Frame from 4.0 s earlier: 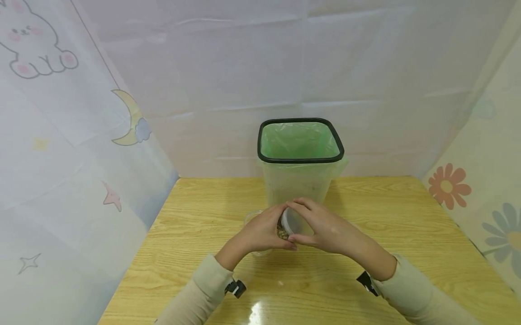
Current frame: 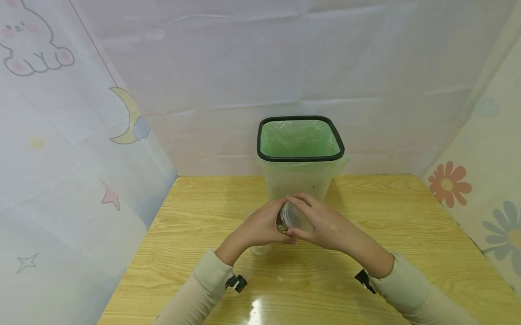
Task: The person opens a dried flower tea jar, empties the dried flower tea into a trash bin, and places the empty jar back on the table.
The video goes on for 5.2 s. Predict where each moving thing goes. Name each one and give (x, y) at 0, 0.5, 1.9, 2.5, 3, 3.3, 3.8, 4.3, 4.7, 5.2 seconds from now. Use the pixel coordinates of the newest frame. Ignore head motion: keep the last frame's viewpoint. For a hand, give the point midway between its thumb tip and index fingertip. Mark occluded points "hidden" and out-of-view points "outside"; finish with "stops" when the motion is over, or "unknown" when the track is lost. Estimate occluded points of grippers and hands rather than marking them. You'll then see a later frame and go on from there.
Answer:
clear jar of dried flower tea: (282, 221) (281, 225) (280, 226) (279, 224) (277, 222) (275, 220) (273, 218) (272, 217) stops
round translucent plastic lid: (297, 217) (297, 221) (299, 223) (302, 223) (305, 222) (307, 222) (310, 224) (310, 228) (311, 231) (311, 237)
left hand: (302, 221) (301, 225) (298, 227) (295, 225) (290, 223) (286, 221) (282, 222) (280, 220) (278, 218) (276, 216)
right hand: (294, 215) (293, 223) (295, 225) (296, 225) (299, 225) (301, 224) (305, 226) (305, 230) (305, 233) (305, 238)

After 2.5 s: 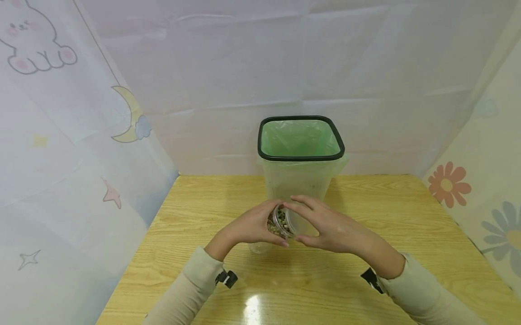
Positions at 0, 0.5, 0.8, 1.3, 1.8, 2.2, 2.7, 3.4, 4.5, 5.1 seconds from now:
clear jar of dried flower tea: (279, 223) (277, 221) (276, 219) (274, 217) (272, 216) (271, 216) (270, 213) (267, 212) (265, 206) (260, 203)
round translucent plastic lid: (302, 221) (305, 221) (307, 221) (310, 223) (310, 226) (311, 230) (310, 236) (311, 247) (315, 247) (318, 248)
left hand: (295, 224) (290, 222) (286, 220) (282, 220) (280, 219) (278, 217) (276, 215) (274, 212) (272, 208) (268, 206)
right hand: (296, 224) (299, 223) (301, 223) (305, 225) (305, 229) (305, 232) (305, 237) (307, 248) (311, 251) (315, 235)

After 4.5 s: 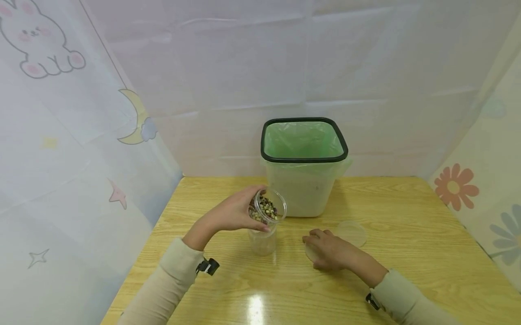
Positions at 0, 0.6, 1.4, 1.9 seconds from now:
clear jar of dried flower tea: (267, 207) (263, 205) (254, 197) (249, 191)
left hand: (274, 209) (271, 207) (262, 198) (256, 192)
right hand: (314, 253) (318, 236) (332, 207) (334, 195)

